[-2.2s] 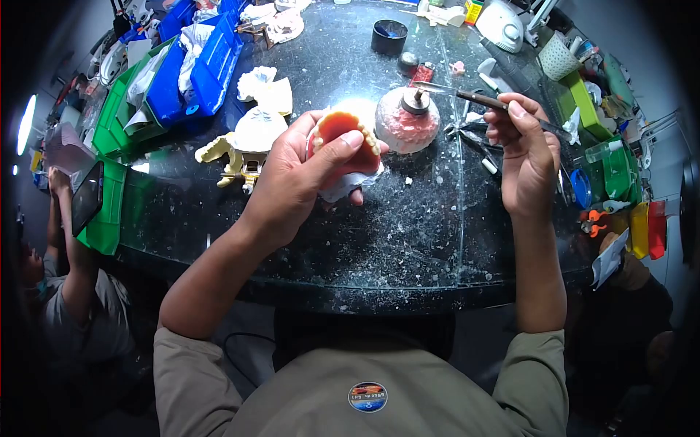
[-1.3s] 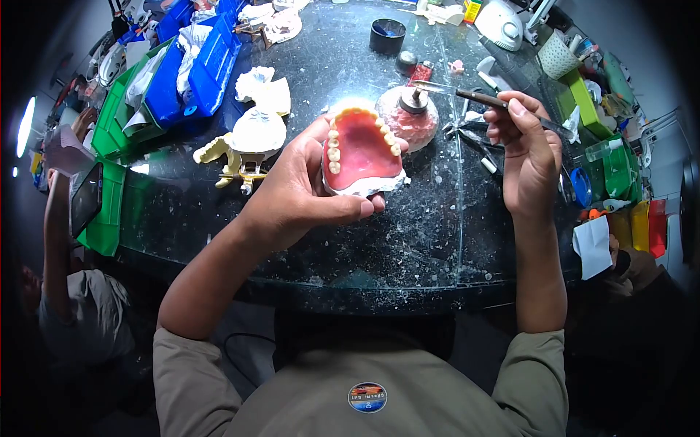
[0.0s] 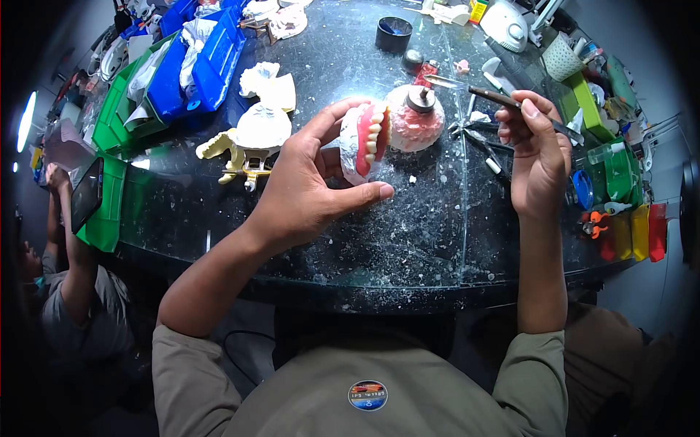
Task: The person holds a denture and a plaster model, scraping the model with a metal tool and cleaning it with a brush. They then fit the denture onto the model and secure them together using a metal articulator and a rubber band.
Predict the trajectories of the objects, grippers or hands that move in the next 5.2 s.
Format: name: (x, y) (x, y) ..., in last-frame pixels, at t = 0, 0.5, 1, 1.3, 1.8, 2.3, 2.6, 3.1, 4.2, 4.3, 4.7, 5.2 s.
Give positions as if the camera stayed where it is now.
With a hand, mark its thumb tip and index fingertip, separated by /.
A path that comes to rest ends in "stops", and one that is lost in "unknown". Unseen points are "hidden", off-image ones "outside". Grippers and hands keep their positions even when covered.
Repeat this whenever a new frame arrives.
pink wax denture with teeth: (373, 138) (369, 136) (361, 143) (364, 142) (359, 145) (363, 146) (361, 150) (361, 156) (358, 148) stops
white plaster dental model: (351, 145) (343, 144) (361, 176) (363, 179) (360, 180) (360, 162) (357, 132) (357, 136) (356, 129) stops
wax knife with brown handle: (498, 98) (498, 100) (494, 109) (492, 114) (486, 116) (485, 117) (485, 118) (487, 113) (504, 104) (504, 103) (491, 121) (490, 118)
left hand: (389, 194)/(371, 107) (381, 184)/(368, 108) (364, 152)/(369, 126) (365, 150)/(373, 128) (360, 154)/(367, 129) (363, 165)/(366, 122) (368, 161)/(360, 120) (362, 159)/(358, 119) (358, 153)/(360, 118) stops

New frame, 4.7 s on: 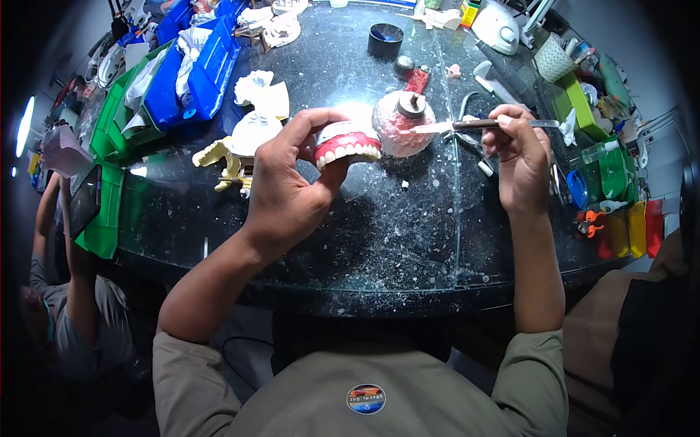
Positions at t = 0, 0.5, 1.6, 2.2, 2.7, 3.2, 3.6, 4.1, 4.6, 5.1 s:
pink wax denture with teeth: (348, 149) (349, 150) (357, 167) (355, 161) (341, 156) (334, 153) (334, 153) (334, 153) (346, 160) (342, 148)
white plaster dental model: (345, 131) (346, 132) (354, 148) (338, 146) (333, 155) (346, 176) (346, 176) (346, 176) (339, 177) (360, 175)
wax knife with brown handle: (481, 125) (480, 122) (496, 102) (499, 110) (505, 118) (421, 187) (421, 187) (423, 194) (521, 126) (496, 111)
left hand: (353, 156)/(349, 123) (352, 156)/(350, 124) (370, 172)/(360, 133) (354, 173)/(356, 139) (340, 163)/(340, 138) (319, 148)/(312, 109) (319, 157)/(310, 112) (325, 160)/(315, 113) (334, 163)/(339, 140) (340, 142)/(350, 135)
right hand: (507, 117)/(495, 114) (507, 115)/(494, 113) (519, 102)/(509, 92) (513, 106)/(504, 102) (527, 114)/(520, 110) (536, 148)/(534, 100) (578, 134)/(603, 100) (432, 185)/(437, 174) (531, 134)/(507, 104) (522, 116)/(500, 100)

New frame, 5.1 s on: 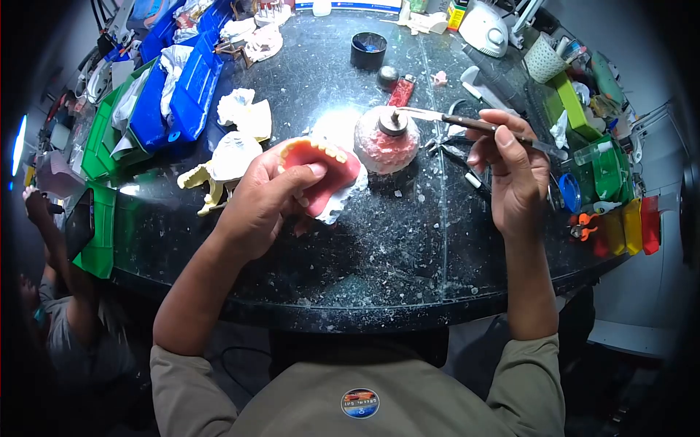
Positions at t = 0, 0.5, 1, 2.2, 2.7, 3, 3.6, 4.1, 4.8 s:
pink wax denture with teeth: (319, 175) (308, 162) (308, 143) (350, 167) (344, 163) (311, 162) (327, 182) (370, 197) (434, 167)
white plaster dental model: (341, 197) (333, 186) (344, 158) (333, 163) (322, 158) (334, 179) (348, 204) (352, 190) (348, 159)
wax knife with brown handle: (481, 126) (469, 139) (459, 141) (479, 130) (477, 131) (460, 141) (485, 143) (428, 161) (428, 161)
left hand: (318, 168)/(330, 156) (265, 135)/(320, 141) (258, 134)/(312, 121) (347, 208)/(324, 118) (326, 194)/(329, 119) (266, 143)/(327, 147) (275, 151)/(333, 159) (352, 203)/(361, 148) (351, 185)/(341, 127)
right hand: (508, 131)/(485, 114) (495, 135)/(477, 127) (482, 136)/(466, 132) (505, 140)/(494, 123) (506, 137)/(492, 124) (489, 133)/(474, 132) (470, 135)/(469, 129) (386, 232)/(396, 203) (437, 200)/(450, 190)

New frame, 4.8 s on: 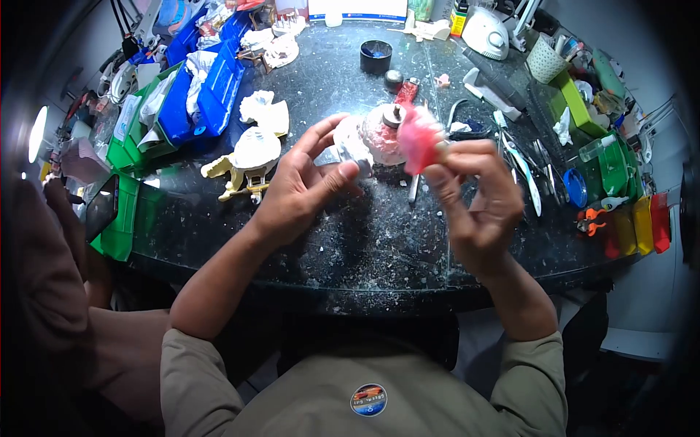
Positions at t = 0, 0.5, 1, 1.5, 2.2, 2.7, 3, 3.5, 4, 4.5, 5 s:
pink wax denture with teeth: (420, 140) (459, 192) (440, 199) (459, 167) (459, 160) (459, 160) (458, 160) (461, 160) (464, 161) (403, 197) (335, 136)
white plaster dental model: (353, 145) (344, 174) (361, 184) stops
metal articulator with mounted plaster model: (257, 156) (257, 156) (255, 155) (260, 131) (321, 164) (320, 156) (294, 139) (284, 133) (292, 156) stops
left hand: (355, 164)/(348, 121) (330, 154)/(349, 153) (265, 155)/(243, 107) (268, 164)/(261, 97) (334, 180)/(340, 133) (346, 184)/(328, 121) (316, 161)/(297, 112) (301, 148)/(286, 112) (301, 170)/(284, 128) (366, 215)/(384, 196) (320, 163)/(329, 132)
right hand: (429, 174)/(440, 166) (497, 150)/(471, 155) (469, 157)/(416, 166) (488, 134)/(426, 131) (506, 129)/(434, 123) (507, 131)/(435, 122) (500, 139)/(435, 121) unknown

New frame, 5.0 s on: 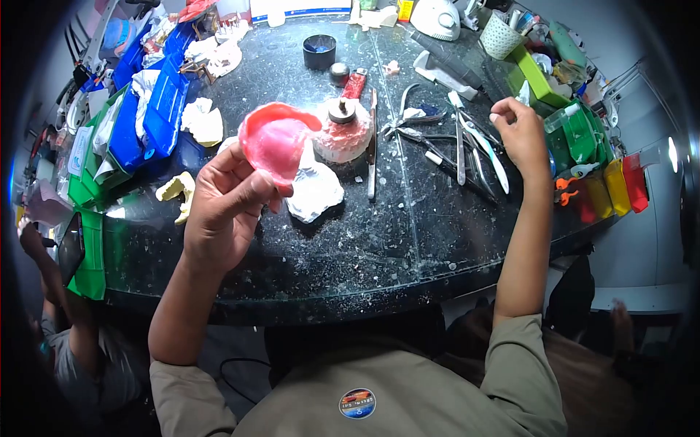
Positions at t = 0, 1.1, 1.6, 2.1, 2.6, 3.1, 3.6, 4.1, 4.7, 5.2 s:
pink wax denture with teeth: (277, 142) (311, 174) (309, 173) (311, 178) (313, 174) (350, 231) (388, 178) (374, 189) (396, 136) (360, 164)
metal articulator with mounted plaster model: (237, 164) (237, 164) (237, 164) (237, 164) (237, 164) (237, 164) (240, 168) (228, 164) (282, 170) (270, 165)
thin metal carving tool: hidden (415, 207) (405, 216) (407, 207) (484, 151) (399, 109) stops
wax-covered round spirit lamp: (342, 130) (342, 130) (342, 130) (342, 130) (342, 130) (342, 130) (342, 130) (342, 130) (336, 102) (324, 105)
left hand: (262, 174)/(270, 138) (319, 226)/(290, 134) (321, 225)/(289, 135) (321, 233)/(287, 135) (321, 236)/(296, 133) (327, 275)/(347, 182) (242, 198)/(234, 138) (225, 212)/(231, 93) (256, 189)/(296, 147) (302, 212)/(257, 117)
right hand: (489, 118)/(492, 113) (385, 221)/(382, 198) (376, 228)/(365, 217) (389, 223)/(370, 215) (487, 136)/(448, 133) (371, 244)/(357, 222) (391, 179)/(364, 154) (382, 172)/(347, 160) (443, 124)/(382, 91) (351, 230)/(370, 110)

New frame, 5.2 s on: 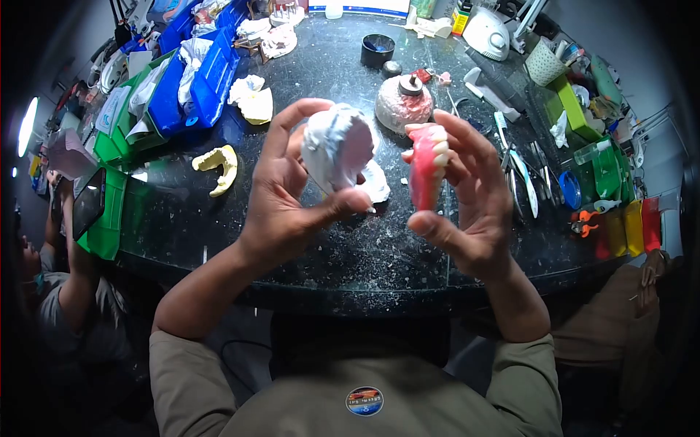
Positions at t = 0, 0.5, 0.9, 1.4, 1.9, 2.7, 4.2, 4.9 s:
pink wax denture with teeth: (429, 166) (405, 174) (403, 173) (403, 175) (407, 180) (397, 203) (396, 193) (390, 187)
metal articulator with mounted plaster model: (338, 151) (362, 183) (365, 184) (366, 182) (366, 186) (367, 195) (362, 197) (354, 196)
left hand: (368, 202)/(328, 102) (389, 258)/(356, 125) (358, 197)/(357, 128) (364, 205)/(357, 130) (377, 233)/(359, 157) (368, 220)/(368, 209) (386, 238)/(357, 165) (385, 238)/(332, 164)
right hand: (412, 227)/(442, 118) (382, 243)/(427, 127) (386, 230)/(422, 127) (393, 222)/(417, 135) (403, 239)/(424, 149) (395, 250)/(405, 180) (393, 233)/(402, 188) (389, 226)/(402, 174)

